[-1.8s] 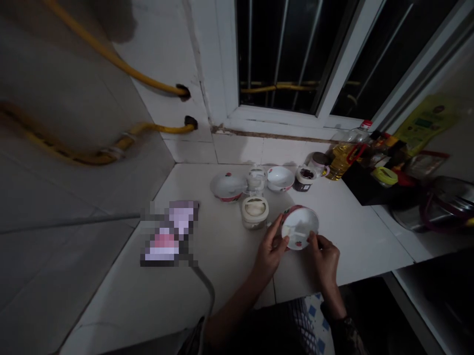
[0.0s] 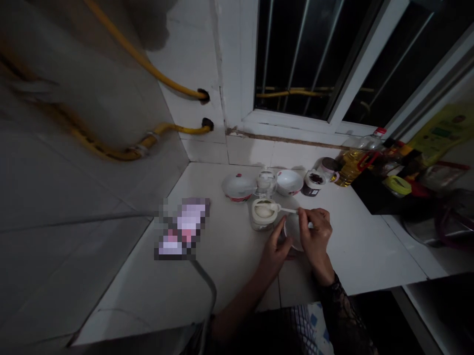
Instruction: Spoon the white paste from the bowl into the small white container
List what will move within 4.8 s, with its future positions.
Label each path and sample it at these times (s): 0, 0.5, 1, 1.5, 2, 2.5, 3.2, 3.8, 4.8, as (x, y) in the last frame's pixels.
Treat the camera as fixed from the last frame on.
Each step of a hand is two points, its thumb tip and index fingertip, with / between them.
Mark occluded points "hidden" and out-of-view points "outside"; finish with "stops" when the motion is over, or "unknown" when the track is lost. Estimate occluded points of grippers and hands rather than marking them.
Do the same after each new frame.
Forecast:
white bowl with red pattern: (296, 232) (305, 234) stops
small white plastic spoon: (286, 210) (311, 226) (308, 230) (312, 237) (310, 245) (308, 235) stops
right hand: (302, 212)/(297, 217) (319, 227)/(316, 229) (316, 234)/(313, 235) (327, 233)/(326, 241) (316, 246)/(313, 247) (317, 236)/(315, 238) (317, 233)/(310, 248) (321, 234)/(316, 248) (321, 236)/(316, 250)

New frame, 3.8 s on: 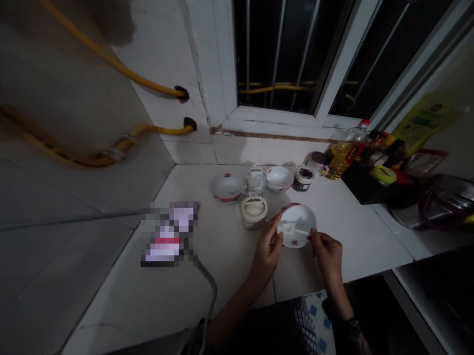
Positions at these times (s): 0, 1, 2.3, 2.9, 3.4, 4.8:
small white plastic spoon: (299, 231) (300, 231) (302, 222) (312, 223) (298, 245) (305, 225)
right hand: (311, 227)/(307, 241) (311, 228)/(307, 243) (315, 221)/(313, 228) (320, 223)/(321, 232) (307, 242)/(308, 244) (313, 226)/(316, 231)

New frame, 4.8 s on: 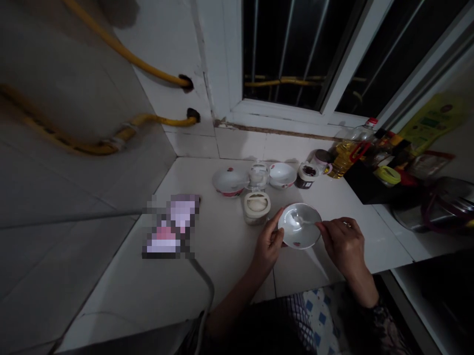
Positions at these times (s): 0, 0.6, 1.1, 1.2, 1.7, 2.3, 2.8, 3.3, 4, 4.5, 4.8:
small white plastic spoon: (307, 223) (309, 230) (297, 231) (297, 229) (303, 225) (276, 207) (285, 205) (307, 226) stops
left hand: (286, 227)/(282, 210) (284, 228)/(285, 211) (281, 231)/(288, 212) (282, 231)/(288, 212) (284, 228)/(281, 211) (285, 226)/(280, 210) (286, 223)/(279, 208) (289, 221)/(280, 207) (287, 236)/(279, 216) (255, 172)/(253, 155) (261, 189)/(262, 177)
right hand: (316, 223)/(319, 229) (320, 229)/(320, 238) (306, 227)/(302, 242) (306, 227)/(302, 240) (313, 227)/(307, 238) (289, 208)/(284, 215) (300, 211)/(295, 216) (318, 220)/(315, 233) (316, 222)/(316, 235) (335, 228)/(333, 224) (328, 228)/(326, 224)

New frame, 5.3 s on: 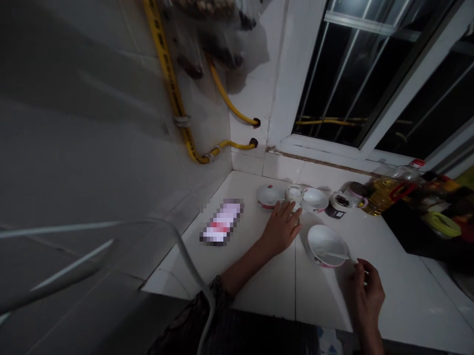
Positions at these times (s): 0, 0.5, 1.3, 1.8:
left hand: (300, 226)/(302, 211) (307, 232)/(309, 215) (272, 199)/(272, 190) (273, 201)/(272, 189)
right hand: (358, 263)/(356, 261) (358, 265)/(354, 262) (334, 200)/(350, 191) unknown

